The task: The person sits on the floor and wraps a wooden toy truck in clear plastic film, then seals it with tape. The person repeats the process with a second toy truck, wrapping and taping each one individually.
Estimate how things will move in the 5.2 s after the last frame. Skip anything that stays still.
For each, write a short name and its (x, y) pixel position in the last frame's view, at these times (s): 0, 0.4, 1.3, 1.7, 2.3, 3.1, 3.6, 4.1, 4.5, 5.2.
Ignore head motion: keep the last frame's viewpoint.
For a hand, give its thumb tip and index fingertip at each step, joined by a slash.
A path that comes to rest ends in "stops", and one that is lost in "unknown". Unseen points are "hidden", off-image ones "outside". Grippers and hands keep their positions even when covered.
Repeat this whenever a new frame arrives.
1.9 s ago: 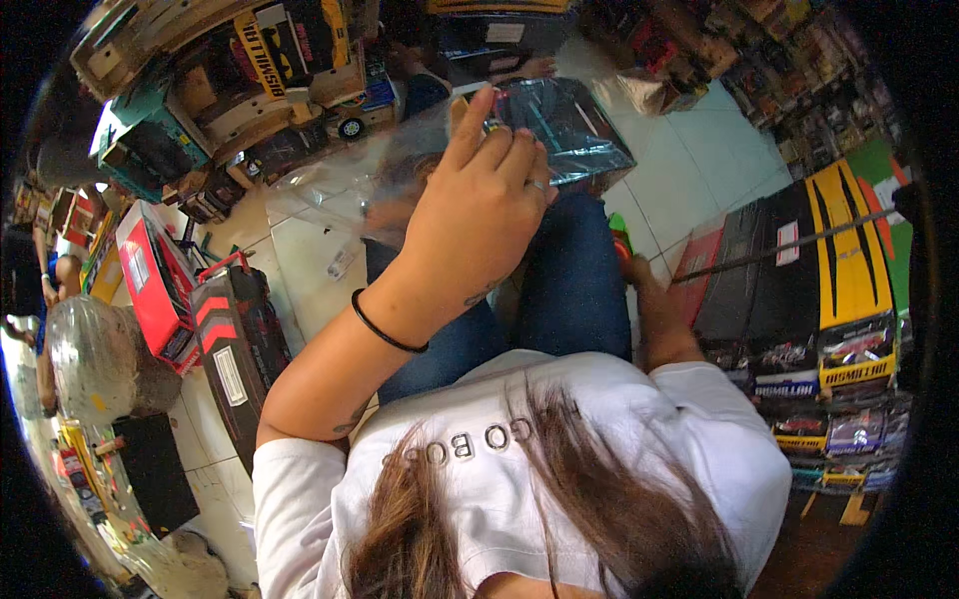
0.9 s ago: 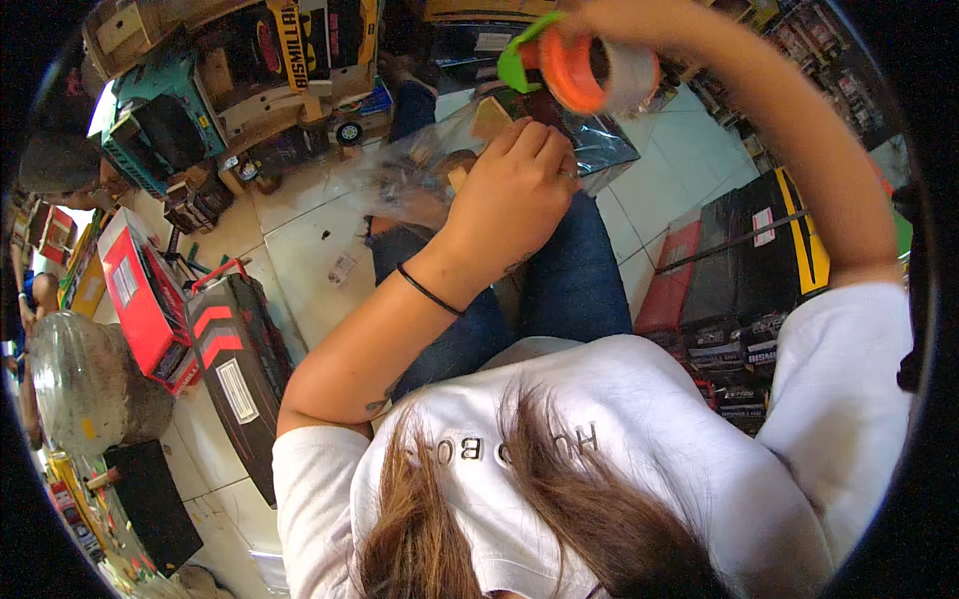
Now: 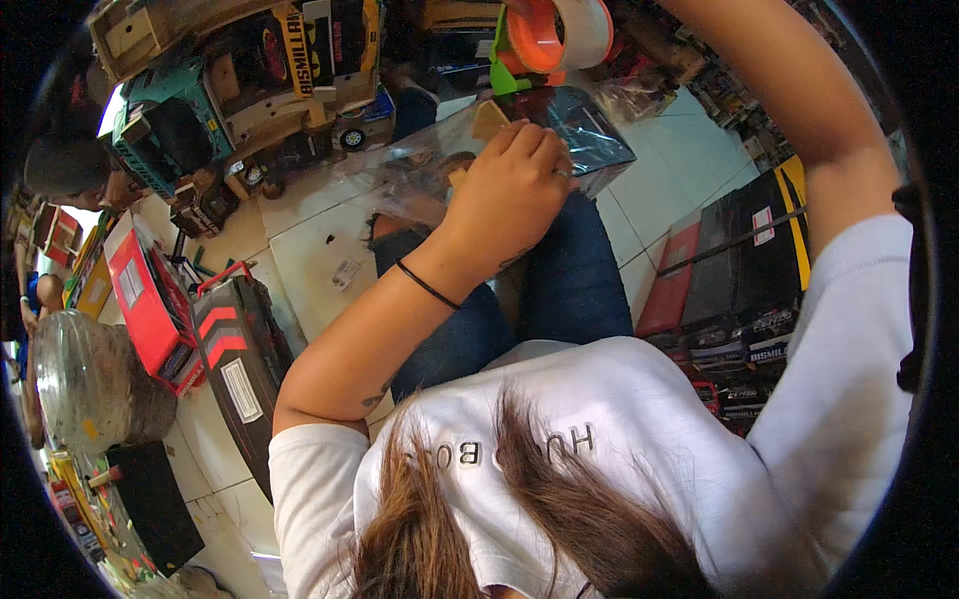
teal wooden toy truck in clear plastic film: (539, 123) (522, 151) (522, 142) (519, 151) (488, 186) (543, 172) (489, 215) (495, 219) (490, 215) (512, 205)
green and orange tape dispenser: (547, 37) (601, 80) (546, 322) (608, 242) hidden hidden hidden hidden hidden hidden
left hand: (565, 189)/(560, 156) (568, 203)/(563, 170) (509, 214)/(556, 185) (406, 222)/(476, 153) outside (340, 90)/(329, 118) (339, 230)/(335, 255) (481, 174)/(473, 198) (361, 212)/(342, 207) (489, 201)/(477, 204)
right hand: (522, 24)/(532, 36) (586, 54)/(601, 57) (579, 298)/(571, 266) (609, 244)/(633, 235) (497, 323)/(519, 255) (654, 146)/(644, 138) (523, 180)/(510, 154) (501, 185)/(499, 173) (497, 191)/(498, 189) (571, 152)/(566, 130)

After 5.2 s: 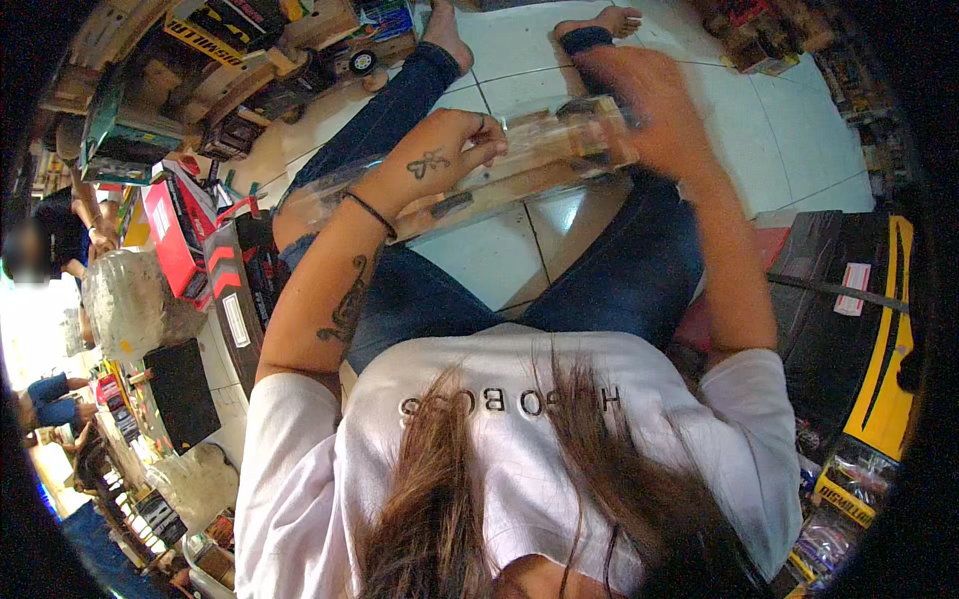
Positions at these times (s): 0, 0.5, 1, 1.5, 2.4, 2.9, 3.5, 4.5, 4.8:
teal wooden toy truck in clear plastic film: (517, 162) (487, 172) (502, 171) (515, 165) (492, 169) (489, 172) (516, 167) (490, 169) (486, 171)
left hand: (492, 152)/(483, 150) (336, 132)/(325, 112) (498, 135)/(493, 146) (498, 142)/(488, 150) (305, 209)/(305, 218) (356, 195)/(356, 194) (501, 144)/(496, 151) (438, 178)/(431, 161) (313, 171)/(303, 164)
right hand: (608, 102)/(607, 69) (517, 144)/(522, 139) (518, 155)/(524, 137) (546, 131)/(559, 125) (514, 146)/(522, 142) (510, 147)/(518, 145) (521, 141)/(519, 124) (513, 156)/(525, 150) (511, 152)/(524, 149)

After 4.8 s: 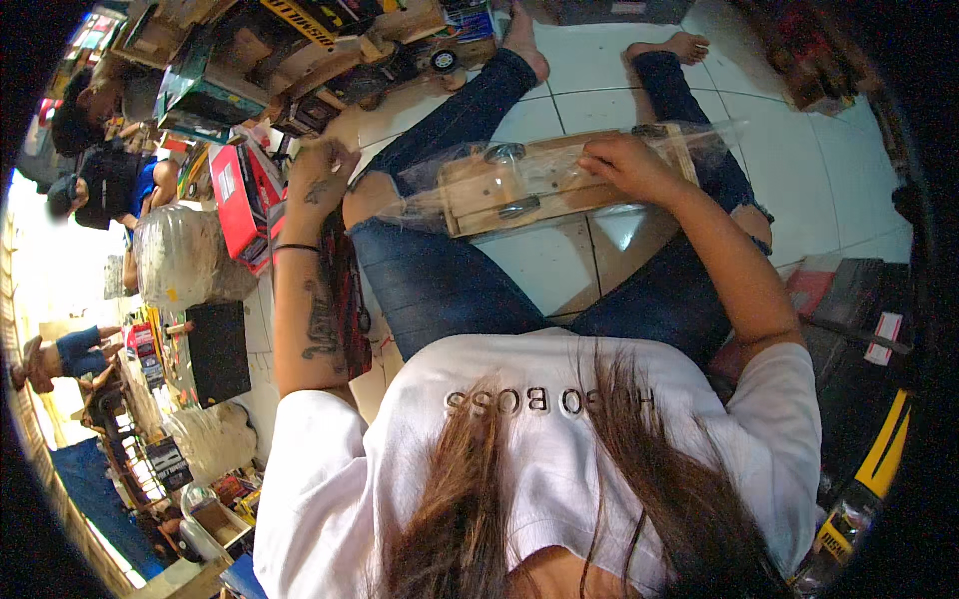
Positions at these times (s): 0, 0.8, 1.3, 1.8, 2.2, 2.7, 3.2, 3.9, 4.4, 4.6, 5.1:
teal wooden toy truck in clear plastic film: (554, 180) (568, 178) (562, 177) (558, 179) (568, 173) (573, 176) (578, 170) (579, 171) (578, 180) (570, 174) (653, 155)
green and orange tape dispenser: hidden hidden hidden (805, 191) (589, 116) (612, 118) (627, 238) (793, 251) (737, 201) stops
left hand: (390, 156)/(380, 149) (572, 169)/(567, 152) (574, 174)/(569, 170) (570, 173)/(573, 168) (578, 167)/(577, 160) (586, 168)/(584, 164) (583, 163)/(576, 158) (573, 157)/(567, 151) (608, 145)/(583, 156) (596, 131)/(577, 151) (515, 51)/(572, 92)
right hand: (580, 164)/(592, 163) (588, 167)/(597, 160) (755, 235)/(767, 226) (813, 198)/(832, 179) (596, 97)/(598, 80) (598, 101)/(612, 88) (639, 254)/(646, 218) (783, 266)/(801, 260) (680, 222)/(709, 212) (535, 240)/(595, 205) (678, 103)/(628, 95)

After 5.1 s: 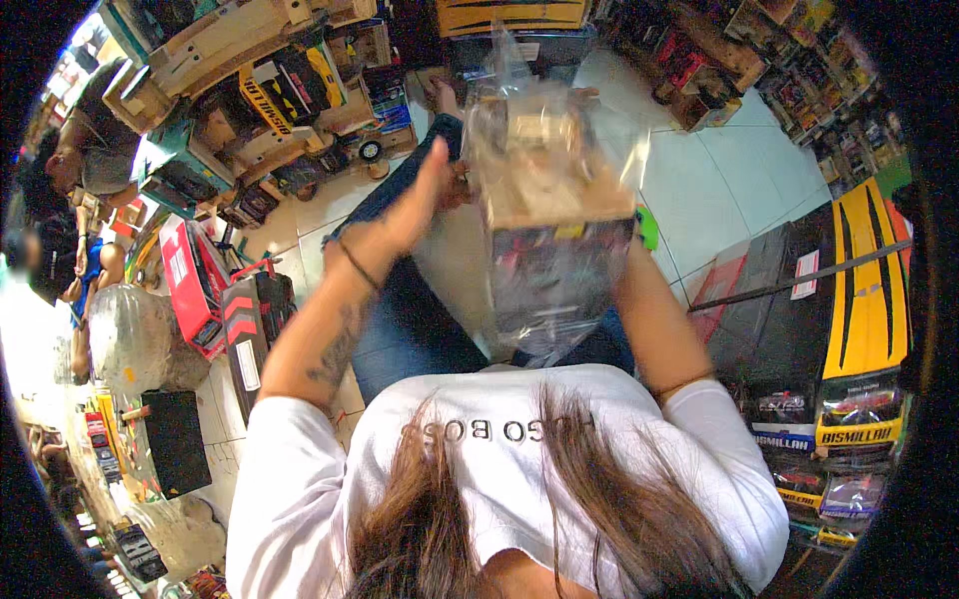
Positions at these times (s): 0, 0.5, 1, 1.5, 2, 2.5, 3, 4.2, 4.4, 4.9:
teal wooden toy truck in clear plastic film: (551, 202) (554, 262) (542, 281) (542, 280) (537, 292) (535, 302) (536, 298) (535, 307) (538, 296) (534, 294)
left hand: (433, 135)/(479, 164) (476, 230)/(501, 230) (475, 168)/(463, 119) (525, 154)/(516, 130) (536, 184)/(527, 157) (558, 100)/(535, 49) (559, 179)/(548, 151) (514, 299)/(479, 150) (556, 199)/(543, 133) (522, 338)/(554, 293)
right hand: (567, 155)/(526, 158) (584, 175)/(546, 183) (597, 66)/(590, 37) (548, 203)/(531, 133) (548, 224)/(529, 165) (578, 140)/(540, 127) (527, 219)/(518, 184) (596, 197)/(592, 131) (535, 217)/(529, 169) (528, 183)/(512, 181)

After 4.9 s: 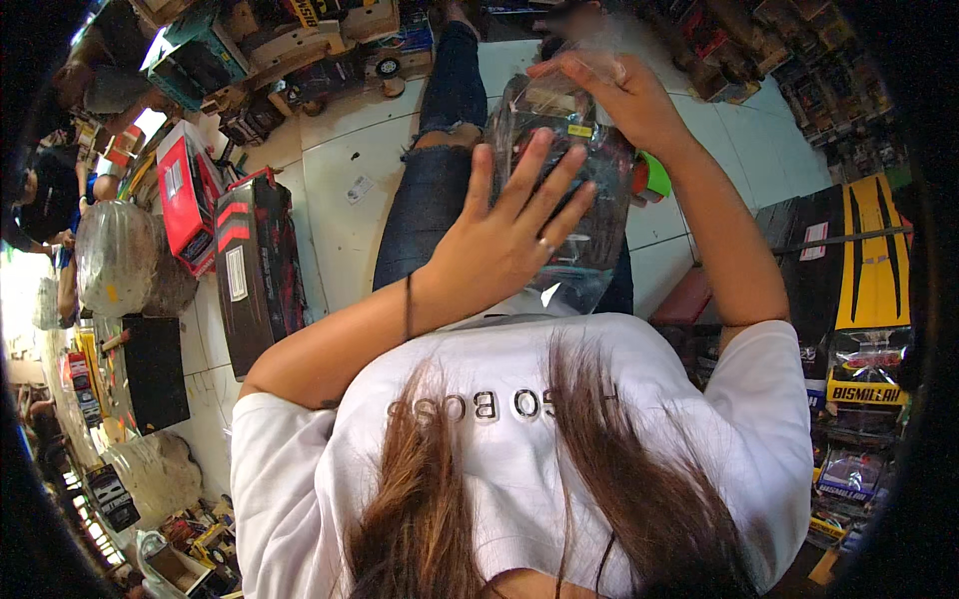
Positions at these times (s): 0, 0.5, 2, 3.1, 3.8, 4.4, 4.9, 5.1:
teal wooden toy truck in clear plastic film: (562, 187) (571, 169) (555, 130) (555, 142) (527, 69) (555, 121) (573, 120) (572, 121)
green and orange tape dispenser: (650, 177) (650, 177) (576, 18) (638, 195) (643, 183) stops
left hand: (545, 236)/(583, 188) (550, 210)/(616, 159) (552, 178)/(580, 122) (501, 223)/(468, 97) (605, 28)/(545, 16) (538, 115)/(486, 79) (566, 222)/(611, 129) (576, 193)/(589, 93)
right hand: (565, 76)/(545, 79) (578, 215)/(569, 167) (647, 42)/(577, 21) (637, 193)/(639, 176) (644, 149)/(631, 121) (589, 31)/(557, 28) (571, 63)/(547, 31) (575, 100)/(555, 66)

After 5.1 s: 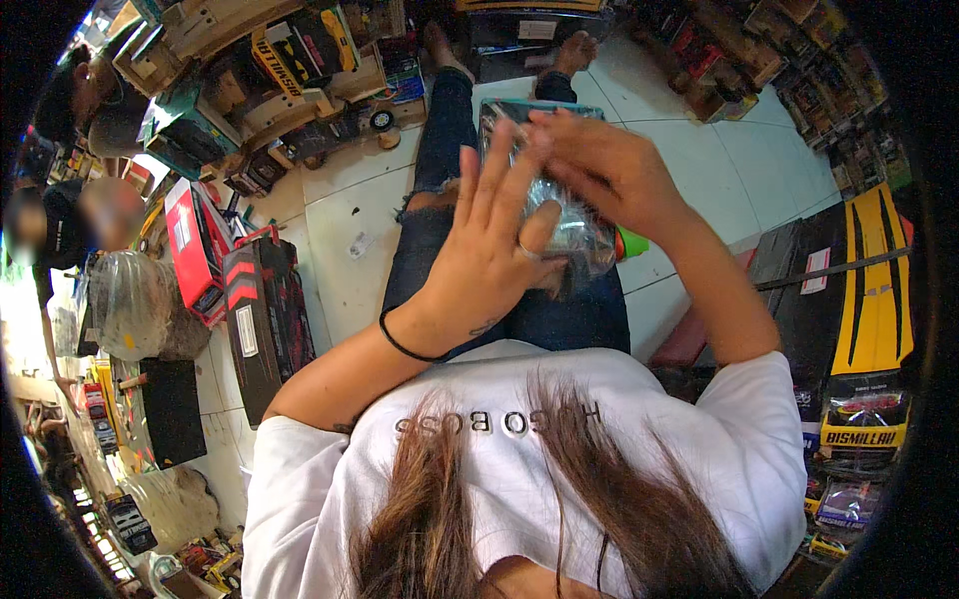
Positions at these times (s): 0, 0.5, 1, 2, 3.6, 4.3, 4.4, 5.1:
teal wooden toy truck in clear plastic film: (550, 195) (548, 183) (545, 185) (529, 197) (506, 195) (457, 233) (463, 234) (499, 243)
green and orange tape dispenser: (631, 241) (633, 237) (656, 72) (656, 132) (634, 239) stops
left hand: (558, 264)/(564, 167) (548, 245)/(555, 179) (551, 252)/(562, 186) (543, 258)/(559, 200) (483, 163)/(481, 162) (571, 323)/(567, 273) (567, 353)/(570, 306) (457, 195)/(488, 209)
right hand: (551, 172)/(530, 135) (611, 211)/(626, 183) (679, 73)/(675, 35) (709, 155)/(669, 117) (554, 148)/(498, 157) (417, 146)/(434, 164) (422, 150)/(435, 166) (579, 180)/(568, 171)

